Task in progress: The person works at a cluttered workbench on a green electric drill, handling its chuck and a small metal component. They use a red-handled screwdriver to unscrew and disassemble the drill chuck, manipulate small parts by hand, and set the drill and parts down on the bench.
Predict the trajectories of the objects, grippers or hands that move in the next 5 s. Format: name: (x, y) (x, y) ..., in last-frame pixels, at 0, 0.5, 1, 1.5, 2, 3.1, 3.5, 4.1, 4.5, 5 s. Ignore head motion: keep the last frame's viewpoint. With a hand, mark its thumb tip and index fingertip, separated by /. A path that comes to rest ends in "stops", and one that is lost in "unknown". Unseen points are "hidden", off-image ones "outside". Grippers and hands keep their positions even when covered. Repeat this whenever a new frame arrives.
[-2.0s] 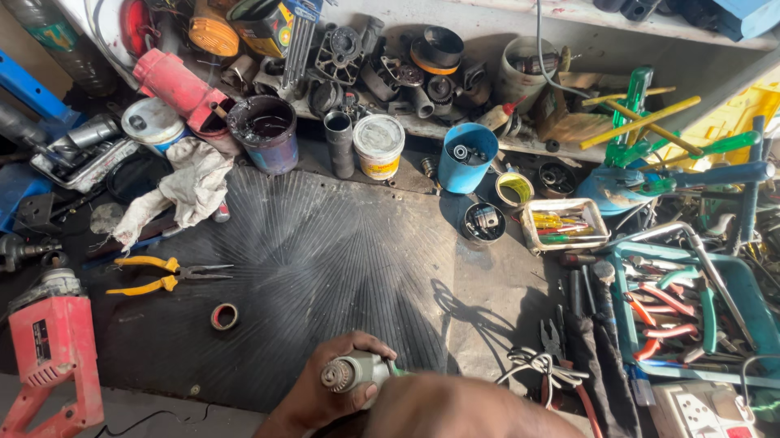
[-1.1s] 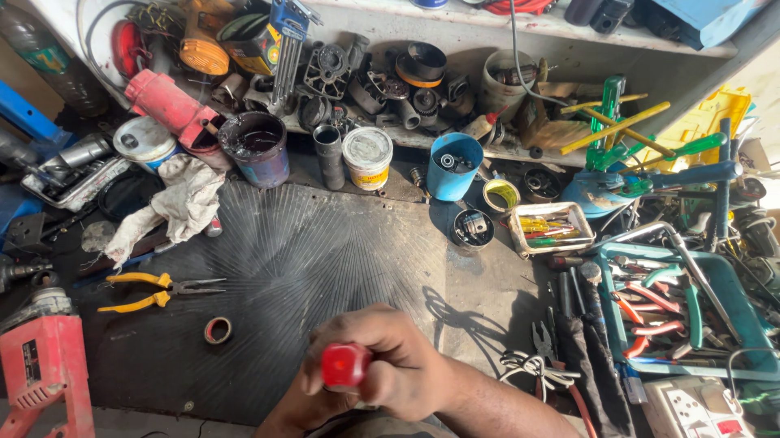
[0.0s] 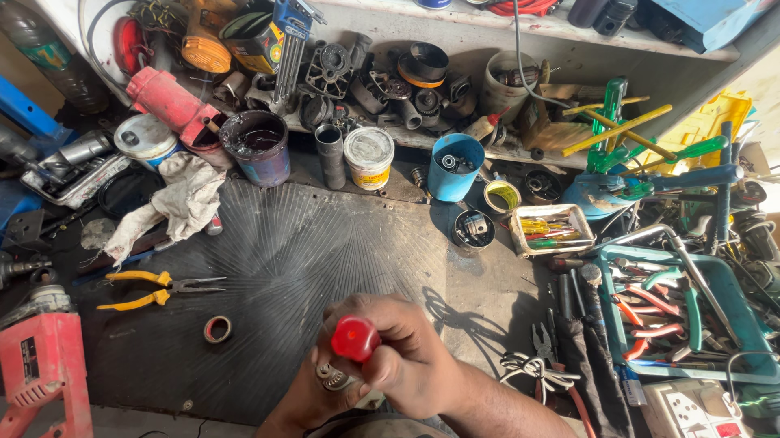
green electric drill with grey head: (353, 388) (371, 358) (353, 384) (364, 380) (365, 383) (367, 378) (383, 377) (368, 373) (373, 383) (377, 393)
red-handled screwdriver: (355, 339) (342, 351) (350, 343) (362, 348) (360, 358) (359, 359) (356, 332) (361, 360) (354, 366) (386, 362)
left hand: (369, 385)/(364, 318) (374, 379)/(372, 331) (376, 381)/(373, 338) (365, 382)/(372, 335) (379, 369)/(373, 320) (388, 383)/(391, 357) (389, 387)/(396, 356) (379, 377)/(387, 354) (381, 385)/(345, 317) (377, 361)/(370, 313)
right hand: (390, 372)/(335, 350) (310, 381)/(335, 308) (368, 373)/(325, 325) (395, 300)/(336, 317) (402, 350)/(323, 375) (388, 323)/(333, 355) (353, 358)/(354, 324) (385, 334)/(338, 349) (388, 370)/(327, 362) (432, 340)/(350, 371)

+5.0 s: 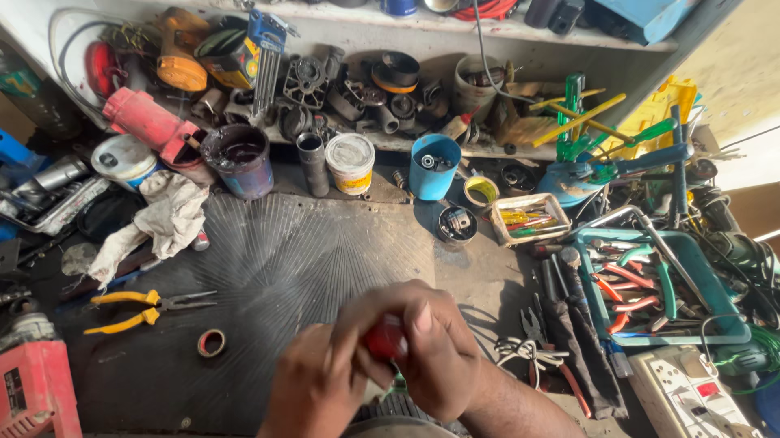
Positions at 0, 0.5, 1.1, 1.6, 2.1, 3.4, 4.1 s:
green electric drill with grey head: (378, 387) (389, 376) (372, 387) (380, 380) (373, 383) (369, 378) (374, 371)
red-handled screwdriver: (385, 339) (367, 364) (334, 338) (328, 338) (328, 338) (244, 323) (317, 322)
left hand: (375, 356)/(365, 309) (375, 362)/(375, 336) (371, 360)/(364, 342) (379, 351)/(364, 332) (359, 359)/(370, 338) (329, 364)/(334, 352) (361, 367)/(355, 371)
right hand: (427, 312)/(352, 354) (357, 417)/(351, 340) (359, 365)/(356, 339) (393, 318)/(380, 307) (386, 375)/(377, 358) (381, 303)/(384, 301) (440, 313)/(435, 300)

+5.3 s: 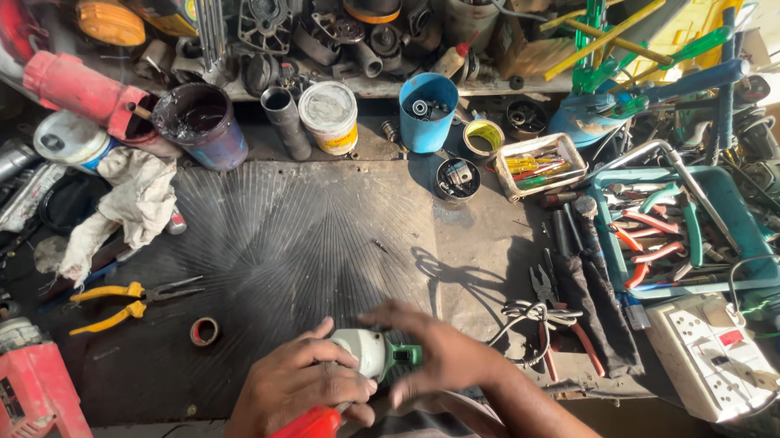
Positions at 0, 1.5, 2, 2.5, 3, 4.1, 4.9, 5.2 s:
green electric drill with grey head: (369, 355) (384, 341) (374, 331) (359, 337) (363, 345) (368, 358) (365, 361) (353, 372)
red-handled screwdriver: (312, 425) (300, 376) (333, 396) (351, 425) outside (294, 395) (289, 359) (287, 345)
left hand: (374, 413)/(357, 388) (348, 309)/(334, 296) (366, 327)/(361, 300) (367, 343)/(358, 305) (351, 340)/(346, 293) (379, 364)/(375, 352) (372, 356)/(362, 355) (377, 363)/(367, 351)
right hand: (394, 401)/(366, 319) (285, 348)/(318, 368) outside/(326, 382) outside/(349, 412) outside/(345, 412) (286, 393)/(286, 371) (303, 321)/(266, 364) (306, 385)/(282, 314)

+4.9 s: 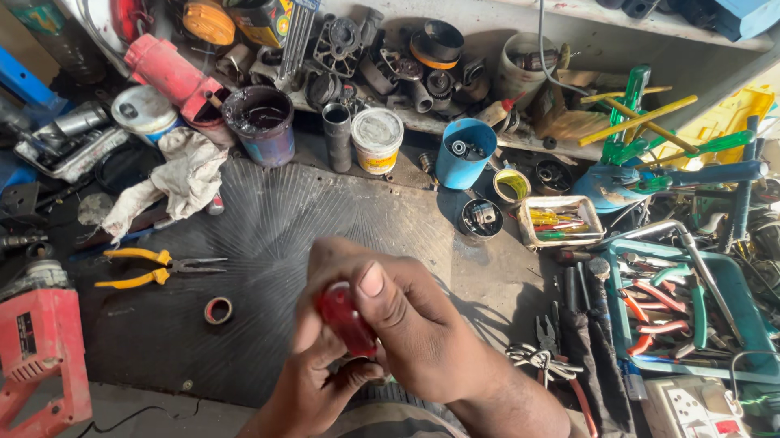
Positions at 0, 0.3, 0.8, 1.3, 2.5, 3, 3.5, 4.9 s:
green electric drill with grey head: (369, 369) (357, 376) (377, 377) (372, 343) (386, 358) (370, 360) (374, 350) (374, 345)
red-handled screwdriver: (349, 321) (342, 314) (345, 303) (349, 312) (326, 334) (316, 337) (251, 308) (169, 305)
small dark screw: hidden hidden hidden hidden hidden (387, 375) (386, 378) (398, 275)
left hand: (376, 366)/(367, 363) (380, 373)/(374, 359) (366, 358)/(362, 326) (375, 361)/(367, 330) (381, 386)/(366, 368) (381, 398)/(373, 348) (347, 359)/(348, 354) (291, 334)/(298, 343)
right hand: (382, 284)/(316, 329) (368, 341)/(331, 291) (342, 346)/(319, 283) (344, 379)/(339, 247) (399, 404)/(387, 355) (371, 390)/(390, 374) (376, 387)/(388, 380) (361, 386)/(379, 318)

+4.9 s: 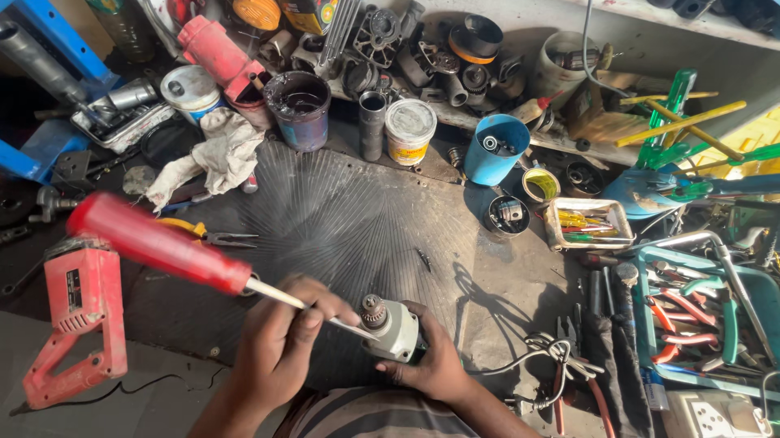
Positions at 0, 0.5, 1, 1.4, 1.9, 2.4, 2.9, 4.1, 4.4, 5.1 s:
green electric drill with grey head: (394, 331) (397, 332) (399, 330) (400, 332) (402, 333) (369, 343) (408, 341) (391, 363) (382, 354) (396, 352)
red-handled screwdriver: (213, 268) (288, 294) (304, 293) (295, 309) (343, 310) (348, 267) (351, 275) (327, 261) (322, 258) (366, 278)
left hand: (323, 306)/(328, 316) (348, 326)/(340, 330) (352, 334)/(345, 329) (350, 334)/(345, 333) (364, 349)/(361, 340) (386, 353)/(386, 294) (411, 362)/(404, 320) (410, 371)/(404, 322) (402, 367)/(389, 295) (412, 376)/(397, 311)
right hand: (378, 369)/(399, 305) (386, 369)/(406, 303) (389, 367)/(408, 303) (387, 369)/(408, 304) (391, 370)/(403, 305) (359, 304)/(326, 241) (349, 294)/(337, 317) (353, 230)/(325, 287) (317, 256)/(319, 250) (375, 271)/(351, 264)

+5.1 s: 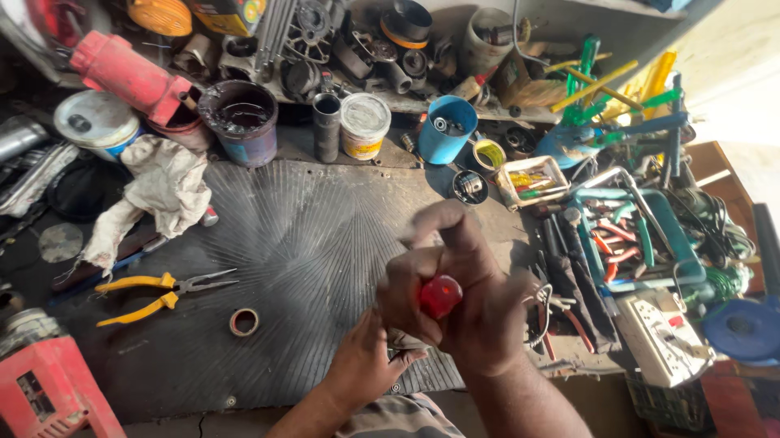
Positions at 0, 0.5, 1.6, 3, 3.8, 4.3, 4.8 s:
red-handled screwdriver: (439, 298) (448, 306) (449, 322) (446, 347) (420, 334) (420, 333) (351, 262)
left hand: (426, 357)/(396, 303) (418, 349)/(389, 300) (410, 348)/(377, 297) (411, 349)/(387, 307) (412, 348)/(388, 313) (413, 350)/(378, 306) (391, 354)/(340, 292)
right hand: (459, 293)/(407, 286) (491, 243)/(408, 294) (471, 274)/(418, 332) (484, 313)/(399, 324) (426, 294)/(372, 336) (430, 362)/(400, 308) (377, 334)/(373, 327)

